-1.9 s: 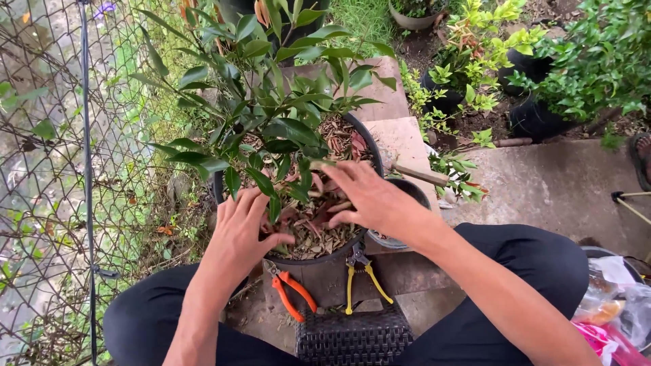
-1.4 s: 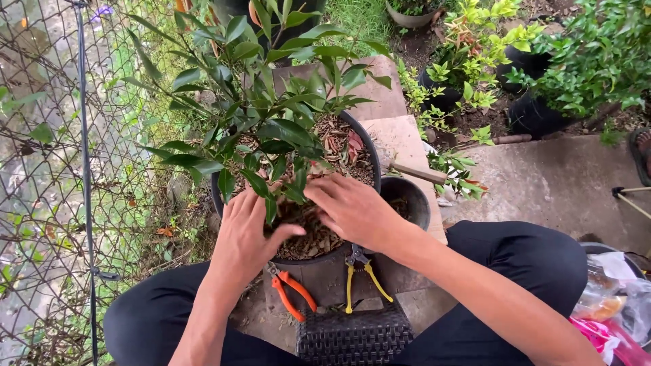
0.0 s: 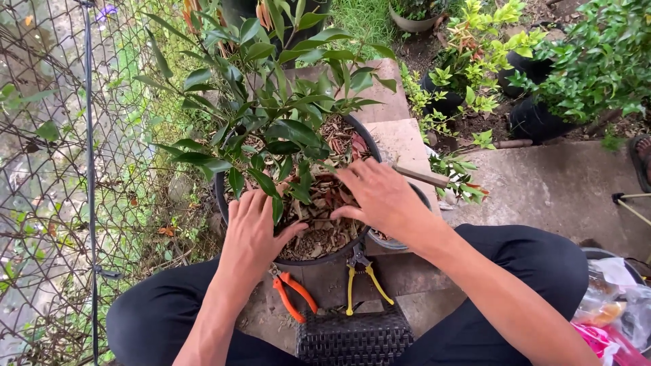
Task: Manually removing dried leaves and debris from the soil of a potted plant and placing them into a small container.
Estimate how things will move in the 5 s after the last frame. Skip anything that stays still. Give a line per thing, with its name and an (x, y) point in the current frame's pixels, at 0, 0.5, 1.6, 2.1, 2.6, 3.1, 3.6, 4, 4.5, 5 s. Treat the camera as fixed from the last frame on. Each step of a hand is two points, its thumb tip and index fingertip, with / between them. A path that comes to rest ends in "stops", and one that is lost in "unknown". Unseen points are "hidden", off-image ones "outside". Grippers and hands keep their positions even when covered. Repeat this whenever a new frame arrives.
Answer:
left hand: (305, 226)/(276, 205) (298, 217)/(295, 202) (261, 190)/(263, 178) (264, 191)/(266, 182) (277, 216)/(271, 193) (288, 218)/(286, 189) (300, 238)/(279, 199) (290, 225)/(284, 195) (306, 240)/(272, 210) (301, 213)/(293, 195)
right hand: (332, 212)/(339, 173) (350, 156)/(336, 147) (346, 176)/(328, 174) (315, 229)/(317, 183) (325, 206)/(336, 161) (330, 206)/(314, 174) (314, 226)/(312, 193) (326, 208)/(315, 187) (323, 210)/(327, 176) (325, 209)/(335, 185)

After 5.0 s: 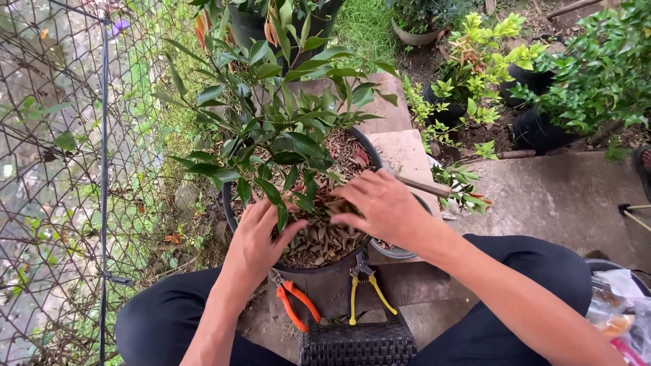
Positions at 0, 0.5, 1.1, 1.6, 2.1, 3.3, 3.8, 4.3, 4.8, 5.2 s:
pile of dried brown leaves: (319, 228) (322, 225) (325, 228) (336, 233) (341, 225) (325, 223) (325, 225) (328, 223) (317, 227) (311, 228)
left hand: (304, 223)/(296, 205) (308, 218)/(301, 208) (310, 222)/(296, 205) (316, 222)/(316, 212) (299, 239)/(318, 223) (311, 233)/(280, 237) (307, 236)/(308, 198) (276, 220)/(278, 216) (297, 218)/(288, 200) (280, 218)/(279, 213)
right hand: (328, 219)/(338, 196) (339, 204)/(339, 202) (359, 205)/(350, 201) (358, 201)/(348, 198) (412, 196)/(401, 192) (342, 212)/(332, 185) (341, 231)/(331, 192) (345, 199)/(347, 181) (326, 227)/(328, 200) (322, 225)/(327, 204)

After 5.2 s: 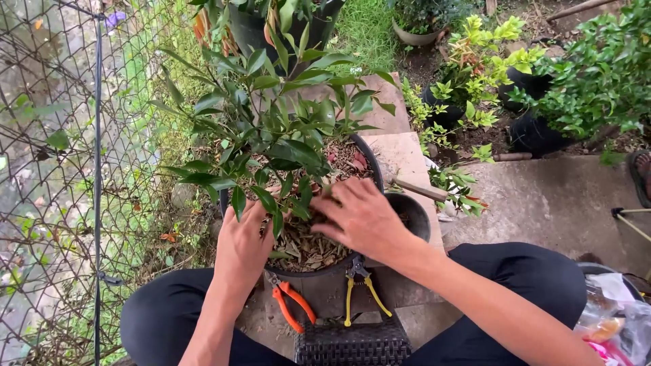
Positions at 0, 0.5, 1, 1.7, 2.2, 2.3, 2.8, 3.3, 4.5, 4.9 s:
pile of dried brown leaves: (302, 230) (309, 229) (316, 231) (330, 224) (330, 224) (330, 224) (330, 224) (325, 227) (315, 227) (314, 226)
left hand: (272, 219)/(270, 214) (274, 220)/(275, 219) (294, 227)/(284, 222) (314, 229)/(303, 217) (311, 231)/(305, 218) (311, 230)/(302, 219) (307, 228)/(293, 218) (314, 238)/(302, 222) (304, 231)/(295, 208) (284, 231)/(270, 210)
right hand: (312, 227)/(317, 206) (330, 211)/(334, 195) (334, 213)/(331, 202) (348, 208)/(344, 202) (368, 193)/(360, 191) (380, 188)/(370, 186) (376, 206)/(365, 190) (329, 213)/(334, 170) (327, 227)/(316, 194) (326, 214)/(332, 176)

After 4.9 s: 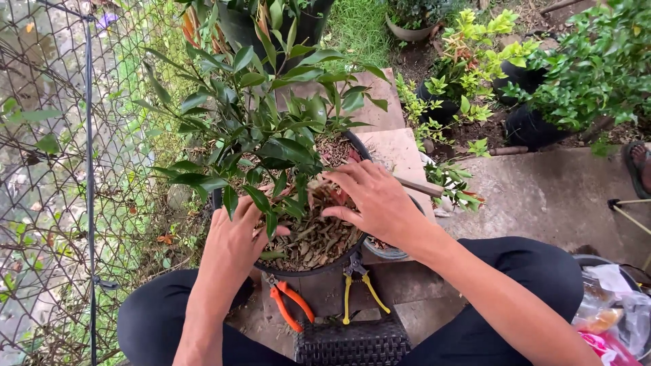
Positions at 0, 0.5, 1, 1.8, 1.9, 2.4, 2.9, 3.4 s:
pile of dried brown leaves: (310, 224) (310, 222) (306, 226) (314, 227) (315, 228) (324, 224) stops
left hand: (280, 230)/(265, 209) (291, 227)/(275, 223) (288, 222)/(270, 230) (293, 223)/(276, 221) (295, 223)/(278, 219) (321, 243)/(318, 219) (306, 232)/(303, 211) (308, 232)/(304, 210)
right hand: (321, 212)/(327, 174) (322, 214)/(318, 198) (314, 221)/(316, 209) (328, 210)/(319, 199) (330, 205)/(320, 196) (335, 197)/(331, 191) (346, 191)/(340, 186) (349, 193)/(343, 197)

